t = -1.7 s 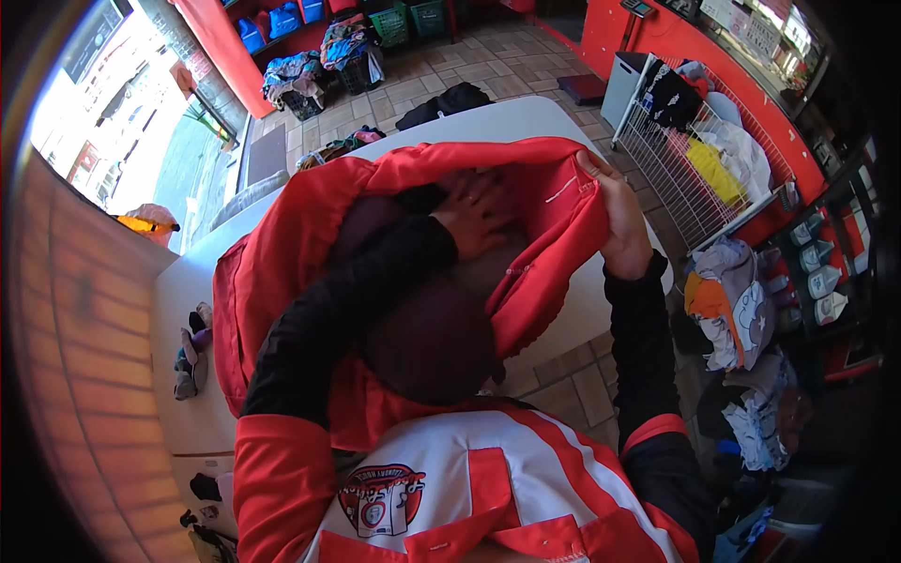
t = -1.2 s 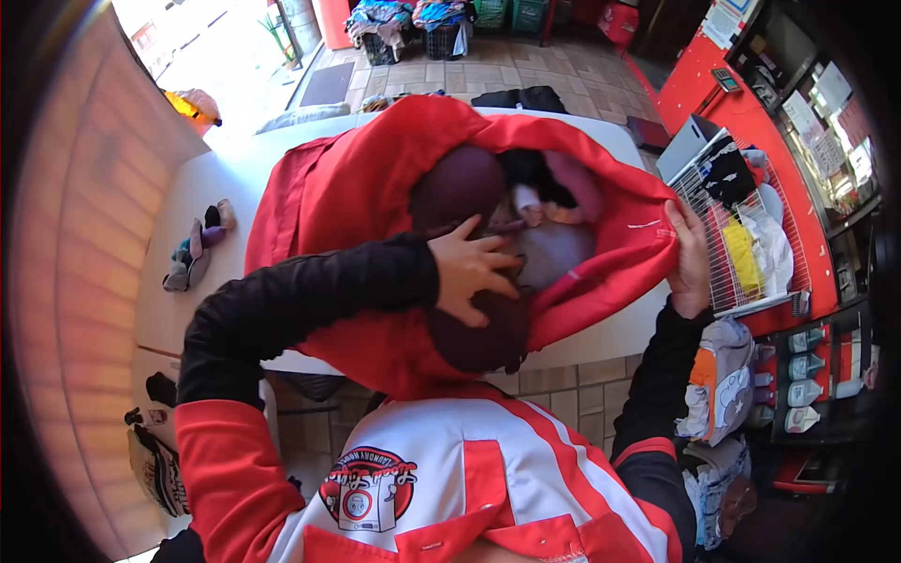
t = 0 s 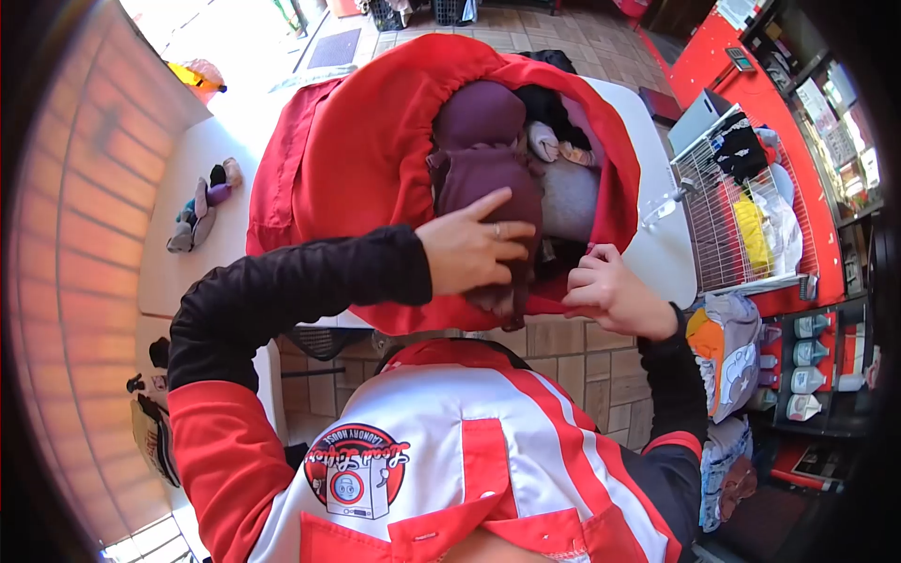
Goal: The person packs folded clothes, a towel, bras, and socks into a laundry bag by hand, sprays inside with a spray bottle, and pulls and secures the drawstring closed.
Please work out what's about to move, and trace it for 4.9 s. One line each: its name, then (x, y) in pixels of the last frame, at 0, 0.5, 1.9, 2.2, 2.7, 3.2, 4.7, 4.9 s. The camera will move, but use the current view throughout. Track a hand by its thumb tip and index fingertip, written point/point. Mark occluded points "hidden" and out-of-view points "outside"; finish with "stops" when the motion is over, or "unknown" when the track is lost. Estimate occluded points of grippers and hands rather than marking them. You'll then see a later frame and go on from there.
red drawstring laundry bag: (422, 183) (423, 190) (403, 174) stops
maroon bras: (486, 190) (482, 124) stops
bunch of pink, purple and teal socks: (217, 187) (217, 187) (217, 187) (217, 187) (212, 194) (221, 193) (133, 64) (210, 13)
bunch of gray and dark socks: (189, 229) (189, 229) (189, 229) (189, 229) (188, 235) (211, 239) (228, 237) (219, 242)
left hand: (483, 282)/(495, 278) (417, 341)/(417, 326) (207, 202)/(189, 166) (199, 213)/(174, 202) (201, 235)/(186, 215) (216, 242)/(201, 224) (222, 252)/(214, 228) (220, 245)/(212, 241)
right hand: (568, 312)/(571, 303) (576, 294)/(574, 286) (201, 175)/(176, 137) (129, 182)/(140, 155) (197, 197)/(212, 167) (202, 194)/(208, 179) (155, 67)/(126, 62) (239, 1)/outside

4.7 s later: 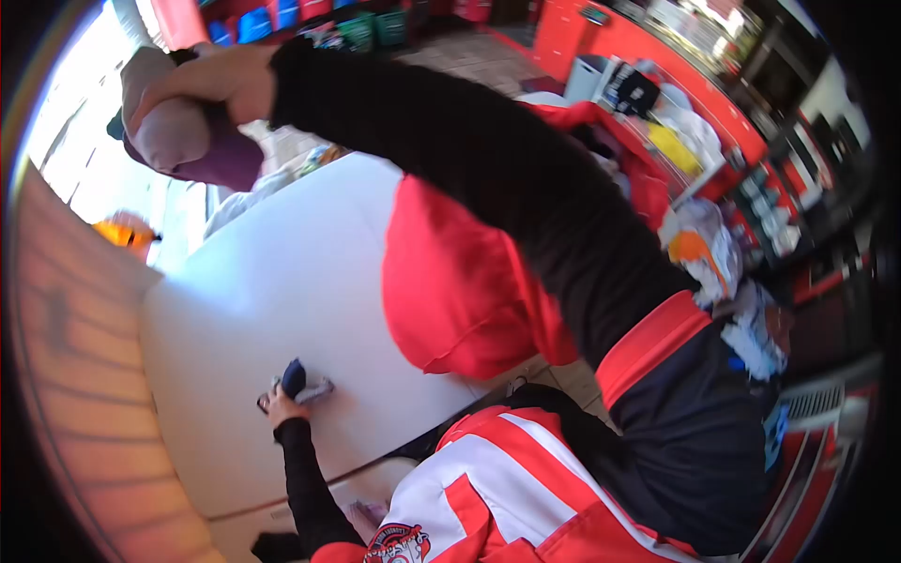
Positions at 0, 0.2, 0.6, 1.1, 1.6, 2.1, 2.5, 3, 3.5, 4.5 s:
red drawstring laundry bag: (479, 274) (479, 274) (479, 274) (477, 263) (521, 222) (534, 228) (562, 220) (553, 209) (535, 220) (592, 212)
bunch of pink, purple and teal socks: (183, 129) (649, 84) (658, 159) (725, 177) stops
bunch of gray and dark socks: (293, 386) (271, 398) (256, 274) (652, 131) (621, 151) (606, 145) stops
clear spray bottle: hidden hidden (649, 164) (649, 164) (649, 164) (649, 164) (649, 164) (649, 164) (649, 164) (638, 140)
left hand: (305, 403)/(278, 382) (281, 400)/(266, 401) (305, 257)/(317, 227) (666, 141)/(675, 108) (651, 205)/(656, 174) (676, 214)/(681, 162) (690, 215)/(661, 223) (405, 110)/(392, 104) (343, 279)/(332, 242) (723, 270)/(712, 257)
right hand: (211, 150)/(148, 135) (575, 66)/(545, 36) (619, 179)/(628, 131) (657, 171)/(650, 162) (701, 129)/(689, 133) (696, 126)/(684, 131) (709, 128)/(691, 126) (720, 122)/(715, 116) (685, 131)/(677, 119) (653, 119)/(648, 113)

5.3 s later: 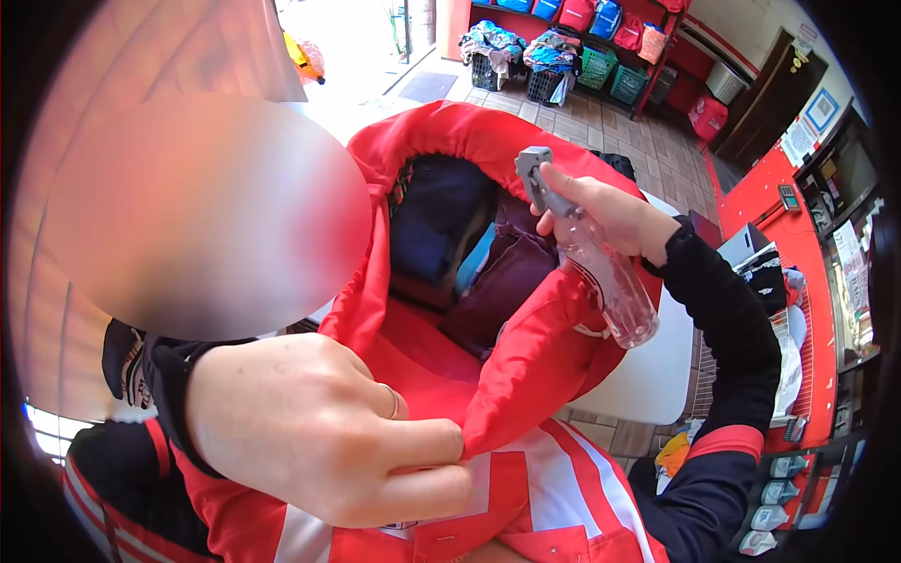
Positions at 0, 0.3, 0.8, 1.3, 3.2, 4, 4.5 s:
red drawstring laundry bag: (479, 281) (455, 248) (483, 255) (410, 292) (550, 295) (586, 409) (525, 311)
clear spray bottle: (594, 256) (599, 263) (620, 275) (378, 176) (208, 236) stops
left hand: (416, 464)/(436, 465) (366, 420)/(389, 412) (434, 249)/(450, 231) (456, 236)/(378, 139) (593, 250)/(650, 240) unknown
right hand: (548, 168)/(546, 213) (544, 194)/(550, 237) (580, 191)/(575, 243) (440, 110)/(415, 105) unknown

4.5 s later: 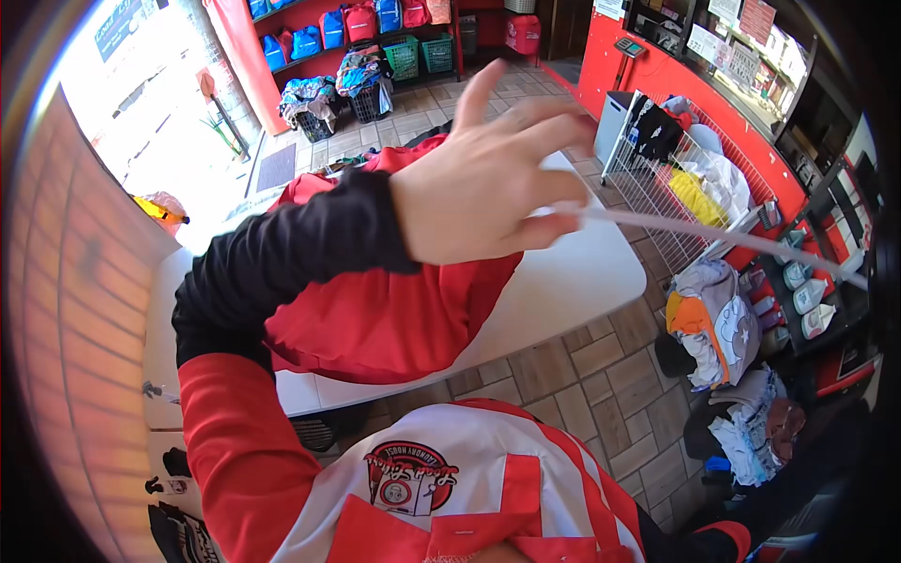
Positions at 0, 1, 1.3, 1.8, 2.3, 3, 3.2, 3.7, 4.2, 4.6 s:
red drawstring laundry bag: (394, 289) (363, 259) (368, 259) (366, 262) (363, 244) (346, 247) (339, 252) (330, 257) (336, 230) (375, 270)
left hand: (560, 221)/(571, 203) (381, 234)/(389, 228) (376, 248)/(378, 234) (395, 279)/(398, 277) (360, 289)/(353, 290) (355, 277)/(340, 278) (345, 273)/(348, 276) (372, 277)/(356, 254) (341, 297)/(326, 275) (319, 392)/(323, 388)

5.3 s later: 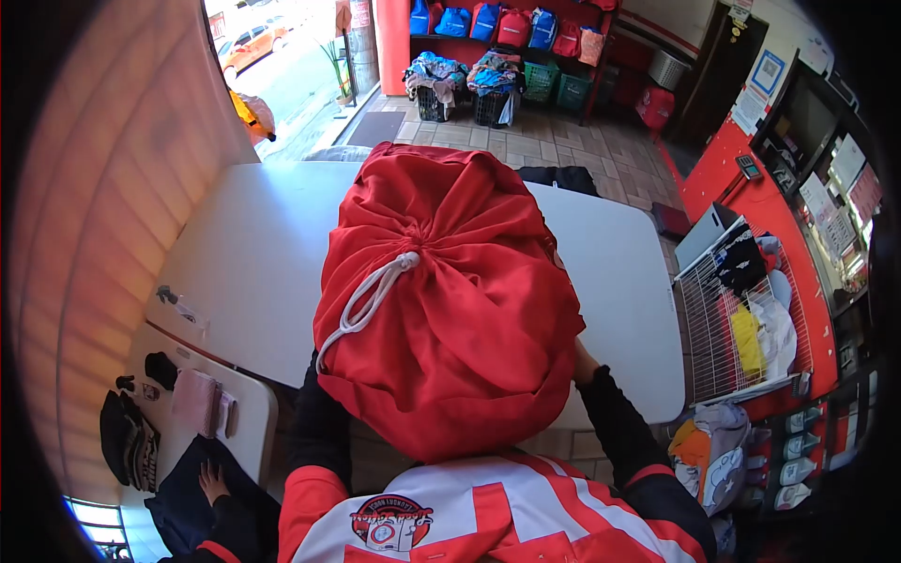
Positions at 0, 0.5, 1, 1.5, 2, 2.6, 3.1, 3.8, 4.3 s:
red drawstring laundry bag: (448, 296) (479, 325) (539, 328) (534, 317) (497, 317) (455, 330) (452, 311) (489, 313) (463, 311)
left hand: (365, 341)/(362, 340) (98, 152)/(117, 140) (485, 81)/(478, 39) (465, 125)/(444, 109) (466, 206)/(438, 203) (436, 171)/(410, 176) (405, 138)/(385, 134) (484, 199)/(479, 189) (456, 202)/(454, 197)
right hand: (543, 350)/(544, 319) (765, 148)/(751, 150) (559, 48)/(531, 35) (481, 130)/(477, 117) (453, 160)/(450, 161) (454, 220)/(453, 162) (477, 274)/(472, 268) (474, 179)/(482, 150) (466, 163)/(467, 155)

